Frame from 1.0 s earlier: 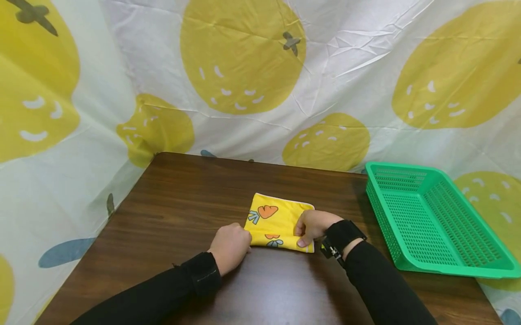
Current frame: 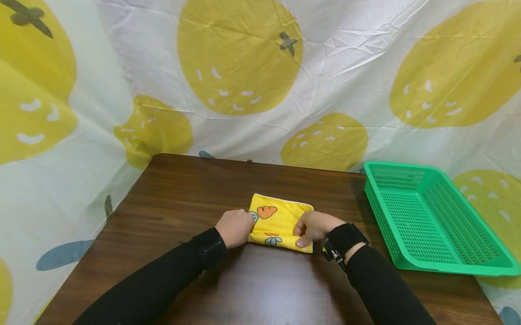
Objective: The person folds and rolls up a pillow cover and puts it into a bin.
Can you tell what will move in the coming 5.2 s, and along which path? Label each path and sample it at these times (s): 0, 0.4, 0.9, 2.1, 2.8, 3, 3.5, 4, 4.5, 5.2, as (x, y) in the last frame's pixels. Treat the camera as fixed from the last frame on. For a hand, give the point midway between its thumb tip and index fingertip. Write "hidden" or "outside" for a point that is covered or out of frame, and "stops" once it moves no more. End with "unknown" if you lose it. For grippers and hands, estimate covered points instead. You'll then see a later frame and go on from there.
left hand: (246, 229) (247, 228) (246, 220) (246, 232) (246, 226) (247, 221) (248, 217) (250, 216) (248, 226) (248, 227)
right hand: (292, 237) (291, 236) (292, 236) (294, 232) (296, 231) (296, 231) (295, 234) (295, 234) (297, 227) (297, 226)

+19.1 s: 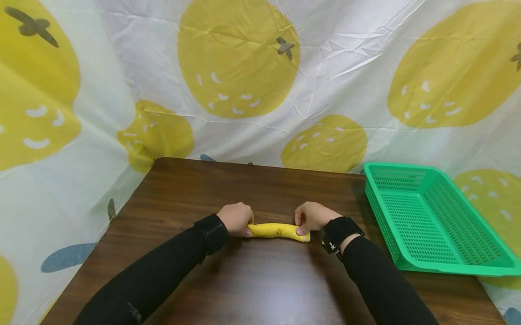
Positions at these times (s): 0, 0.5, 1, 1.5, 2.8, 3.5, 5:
yellow carrot-print pillow cover: (274, 230) (273, 230) (273, 228) (276, 224) (268, 229) (265, 232) (411, 163)
left hand: (246, 227) (245, 226) (245, 225) (249, 218) (244, 224) (242, 218) (235, 222)
right hand: (292, 225) (292, 233) (294, 226) (292, 220) (276, 226) (279, 230) (398, 175)

